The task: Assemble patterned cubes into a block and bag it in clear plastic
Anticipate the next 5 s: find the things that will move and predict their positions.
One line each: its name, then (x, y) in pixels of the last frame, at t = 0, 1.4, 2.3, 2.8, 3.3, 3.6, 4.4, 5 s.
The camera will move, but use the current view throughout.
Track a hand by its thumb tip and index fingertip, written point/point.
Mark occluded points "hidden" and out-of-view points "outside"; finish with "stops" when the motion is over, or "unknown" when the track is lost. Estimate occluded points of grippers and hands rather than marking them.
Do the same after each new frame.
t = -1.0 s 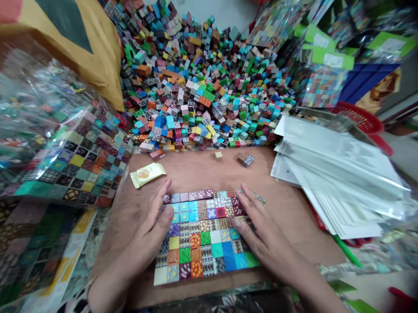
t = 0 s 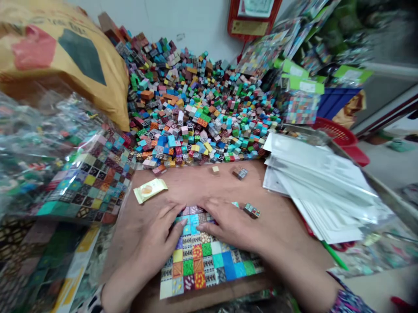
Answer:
block of patterned cubes: (206, 252) (208, 247) (207, 245) (207, 242) stops
short strip of patterned cubes: (251, 210) (224, 199) hidden hidden hidden hidden hidden hidden
tan cube: (215, 170) (215, 170) (216, 169) (219, 178) (219, 182) (219, 179) (219, 174) (219, 174)
teal patterned cube: hidden hidden hidden hidden hidden hidden (238, 151) (231, 178)
left hand: (183, 218)/(185, 206) (201, 205)/(209, 207) stops
right hand: (199, 227)/(196, 209) (229, 201)/(220, 200) (218, 174)/(213, 169) (218, 180)/(216, 179) (220, 185)/(216, 182) (219, 181)/(218, 181) (236, 151)/(238, 150) (228, 178)/(226, 178)

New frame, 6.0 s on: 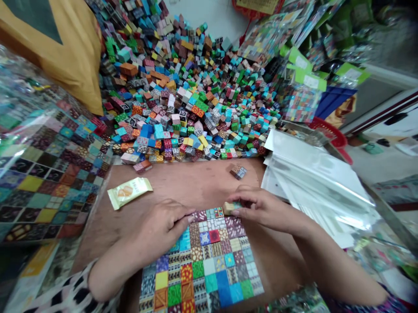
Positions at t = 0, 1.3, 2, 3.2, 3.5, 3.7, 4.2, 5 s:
left hand: (192, 215)/(198, 214) (190, 221)/(192, 216) outside/(185, 229) outside/(205, 261) outside/(191, 226) outside/(193, 229) outside/(194, 240) (147, 248)/(145, 221)
right hand: (232, 210)/(224, 205) (217, 265)/(217, 211) (201, 303)/(204, 229) (200, 228)/(190, 205) (219, 237)/(214, 202) (211, 248)/(209, 208) (222, 272)/(216, 222) (246, 238)/(238, 206)

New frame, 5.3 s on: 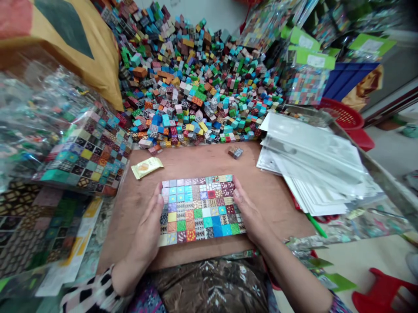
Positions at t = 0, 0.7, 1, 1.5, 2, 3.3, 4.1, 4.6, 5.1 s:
block of patterned cubes: (200, 210) (201, 198) stops
left hand: (159, 196)/(161, 184) (179, 186)/(170, 170) (187, 189)/(187, 174) (163, 184)/(160, 173) (167, 182)/(165, 176) (179, 173)/(183, 190) (177, 177)/(172, 183) unknown
right hand: (233, 190)/(232, 176) (213, 190)/(218, 169) (195, 205)/(200, 179) (240, 175)/(236, 171) (234, 177)/(234, 187) (224, 172)/(227, 180) (226, 172)/(227, 178) (226, 175)/(227, 179) (226, 176)/(229, 179)

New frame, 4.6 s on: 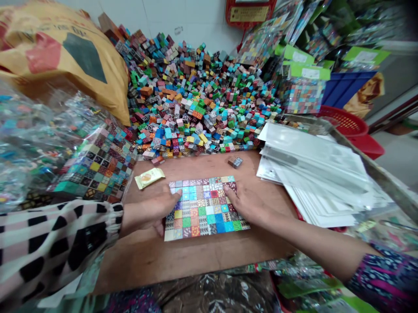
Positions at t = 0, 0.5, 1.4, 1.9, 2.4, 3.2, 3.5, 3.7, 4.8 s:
block of patterned cubes: (204, 208) (205, 207) (204, 207) (204, 208) (204, 208) (204, 208) (203, 206) (203, 206) (204, 186)
right hand: (226, 185)/(228, 188) (226, 186)/(230, 188) (226, 187)/(229, 188) (225, 187)/(228, 190) (224, 188)/(228, 187) (225, 188)/(229, 191) (225, 187)/(228, 189) (225, 187)/(228, 190) (226, 169)/(231, 165)

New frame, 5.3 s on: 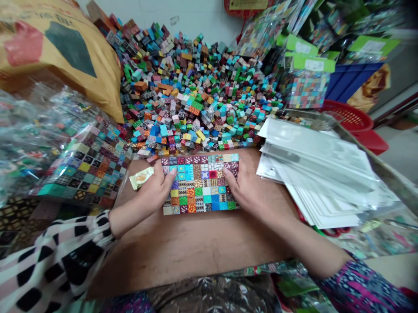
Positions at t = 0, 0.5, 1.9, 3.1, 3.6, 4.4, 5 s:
block of patterned cubes: (200, 184) (200, 191) (205, 206) (207, 206) (206, 206) (207, 205) (195, 208)
left hand: (175, 169)/(168, 162) (170, 181)/(160, 169) unknown
right hand: (225, 168)/(232, 160) (229, 184)/(238, 166) (230, 224)/(239, 191) (232, 228)/(229, 205) (208, 258)/(207, 241) (203, 261)/(198, 239) (192, 222)/(189, 186)

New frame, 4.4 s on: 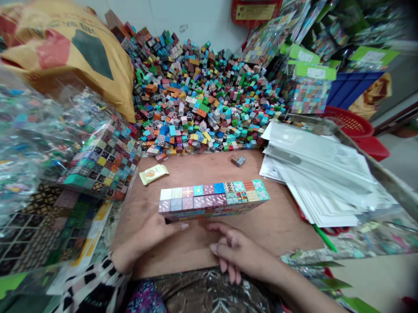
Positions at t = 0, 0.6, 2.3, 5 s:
block of patterned cubes: (213, 200) (205, 199) (213, 200) hidden
left hand: (191, 222)/(189, 204) (201, 214)/(196, 184) unknown
right hand: (209, 250)/(203, 232) (202, 212)/(199, 180) (266, 184)/(246, 182) (315, 153)/(310, 156)

